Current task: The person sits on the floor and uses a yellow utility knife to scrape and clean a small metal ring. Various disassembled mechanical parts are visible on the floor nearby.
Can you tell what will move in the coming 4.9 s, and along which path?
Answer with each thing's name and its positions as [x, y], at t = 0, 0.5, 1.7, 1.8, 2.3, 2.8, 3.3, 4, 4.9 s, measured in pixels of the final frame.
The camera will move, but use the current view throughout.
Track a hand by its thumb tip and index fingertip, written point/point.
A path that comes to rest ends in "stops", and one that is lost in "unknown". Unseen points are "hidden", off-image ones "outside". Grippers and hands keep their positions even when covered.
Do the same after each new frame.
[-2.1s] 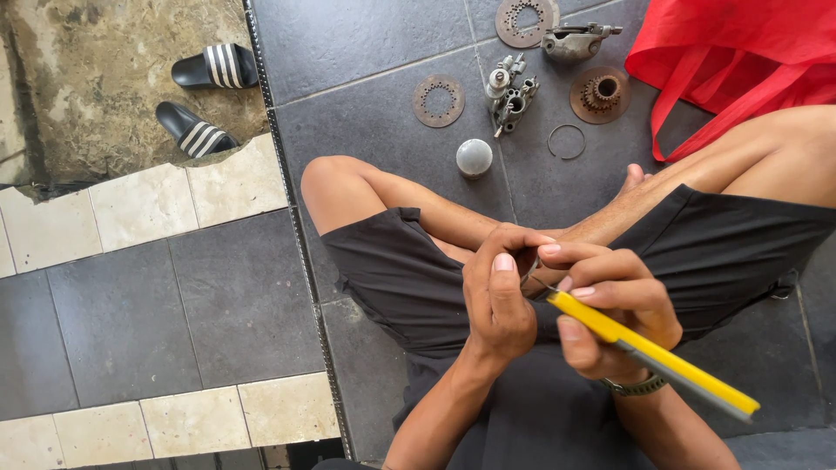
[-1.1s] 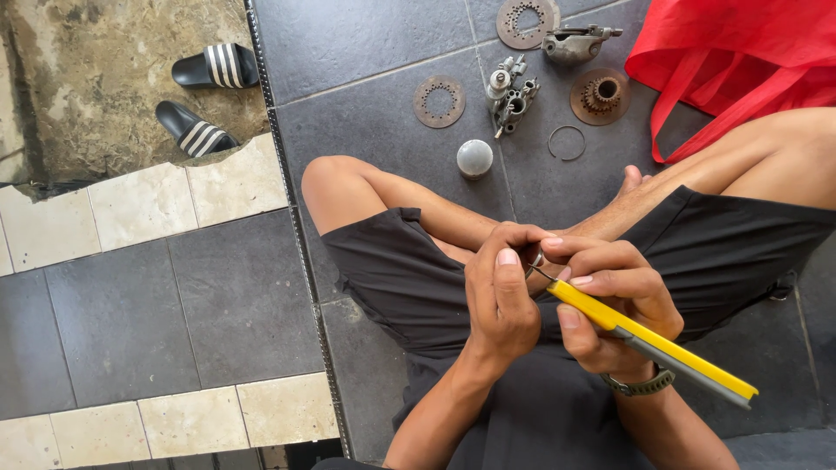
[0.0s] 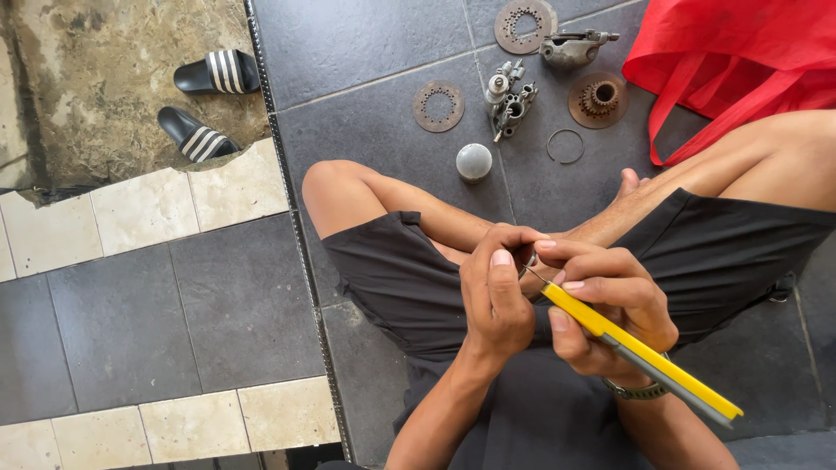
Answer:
yellow utility knife: [640, 352] [650, 354] [689, 363] [688, 364] [692, 365] [685, 376] stops
thin metal ring: [525, 264] [532, 262] [570, 262] [569, 263] [569, 262] [560, 268] [562, 266] [554, 268] [553, 270]
left hand: [503, 248]/[543, 237] [508, 252]/[548, 244] [546, 250]/[585, 244] [547, 250]/[586, 244] [545, 251]/[586, 242] [538, 257]/[580, 248] [538, 255]/[579, 249] [531, 258]/[572, 249] [529, 257]/[574, 247]
right hand: [542, 306]/[567, 291] [566, 310]/[586, 294] [604, 308]/[628, 296] [601, 310]/[622, 294] [604, 311]/[628, 295] [596, 314]/[618, 304] [598, 314]/[613, 304] [595, 320]/[615, 306] [592, 322]/[614, 306]

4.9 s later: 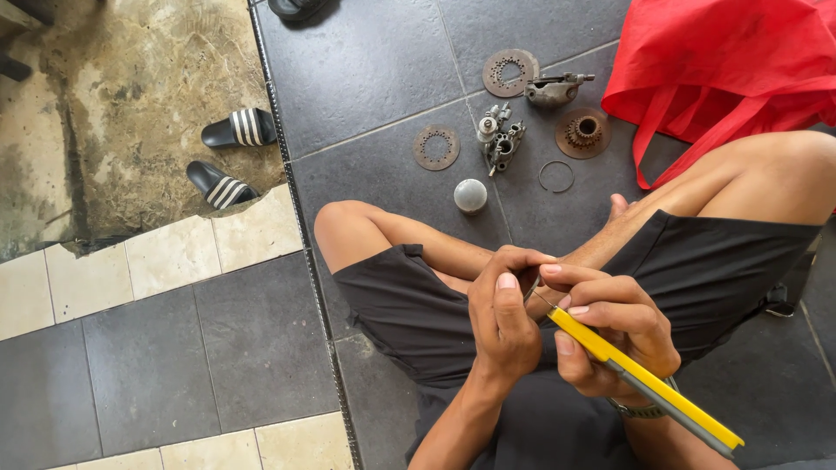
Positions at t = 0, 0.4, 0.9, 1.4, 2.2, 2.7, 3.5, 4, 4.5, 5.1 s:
yellow utility knife: [644, 379] [637, 376] [636, 374] [635, 372] [677, 357] [679, 346] [665, 342] [627, 344] [611, 346] [617, 348]
thin metal ring: [530, 287] [531, 288] [534, 290] [535, 292] [511, 282] [508, 269] [523, 277] [533, 288] stops
left hand: [507, 277]/[548, 266] [508, 277]/[549, 269] [512, 280]/[550, 268] [513, 284]/[552, 270] [485, 275]/[532, 261] [477, 262]/[532, 225] [488, 277]/[535, 235] [507, 300]/[541, 249] [504, 303]/[544, 254] [503, 297]/[552, 250]
right hand: [564, 332]/[582, 316] [559, 324]/[576, 314] [558, 328]/[576, 312] [560, 331]/[578, 316] [607, 323]/[627, 305] [620, 303]/[652, 286] [619, 312]/[644, 287] [566, 313]/[586, 294] [552, 310]/[561, 297] [559, 313]/[574, 302]

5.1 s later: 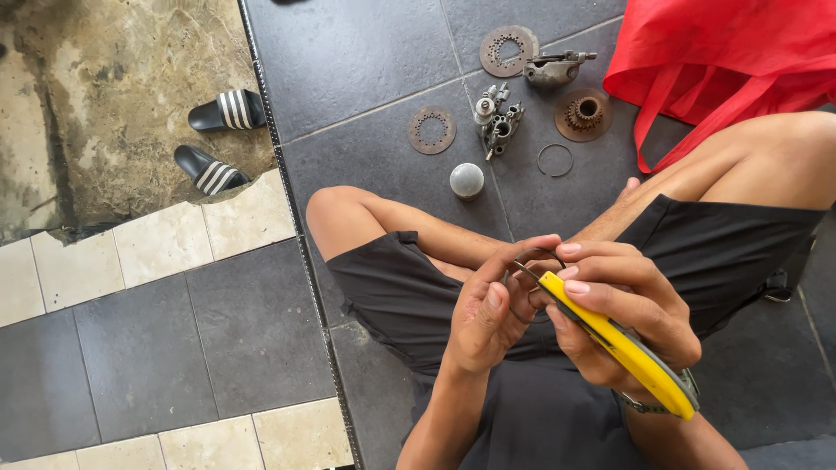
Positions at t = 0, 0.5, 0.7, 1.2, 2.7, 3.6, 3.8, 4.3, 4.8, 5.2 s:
yellow utility knife: [619, 342] [610, 346] [611, 347] [613, 346] [656, 335] [647, 289] [642, 297] [666, 268] [708, 294] [711, 295]
thin metal ring: [534, 283] [532, 290] [532, 291] [533, 292] [530, 283] [541, 263] [540, 263] [561, 261] [541, 263] [527, 261]
left hand: [500, 288]/[551, 238] [495, 291]/[554, 246] [495, 290]/[555, 247] [497, 292]/[557, 249] [485, 278]/[523, 237] [516, 262]/[536, 226] [514, 250]/[530, 232] [570, 325]/[521, 213] [555, 308]/[519, 224] [545, 302]/[501, 210]
right hand: [558, 305]/[575, 295] [548, 312]/[564, 298] [549, 314]/[565, 300] [553, 310]/[564, 298] [595, 298]/[622, 283] [567, 252]/[607, 222] [567, 255]/[601, 234] [581, 241]/[614, 206] [636, 248]/[647, 229] [614, 271]/[608, 253]

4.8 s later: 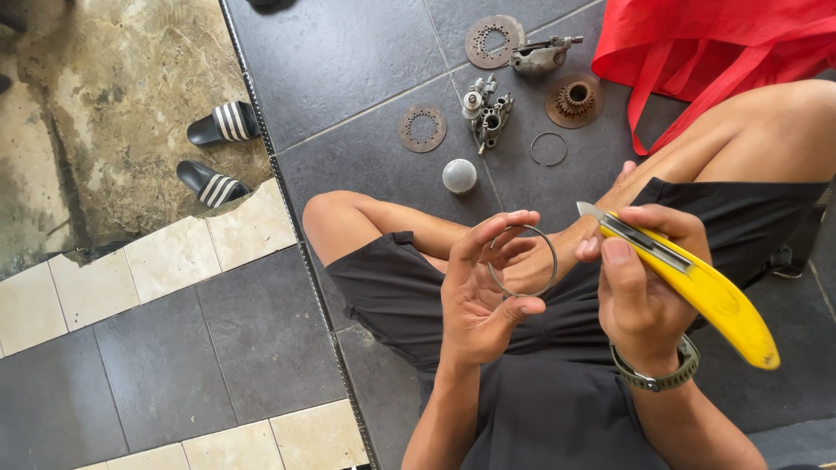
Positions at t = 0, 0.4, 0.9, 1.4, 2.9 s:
yellow utility knife: [694, 282] [696, 283] [655, 267] [658, 291] [672, 319]
thin metal ring: [521, 261] [508, 260] [523, 271] [531, 274] [542, 283]
left hand: [537, 305]/[498, 223] [527, 300]/[480, 210] [548, 323]/[471, 215] [548, 322]/[481, 221] [533, 336]/[498, 236]
right hand: [619, 239]/[629, 218] [598, 264]/[592, 245] [560, 266]/[558, 246] [583, 289]/[571, 263] [575, 302]/[565, 277]

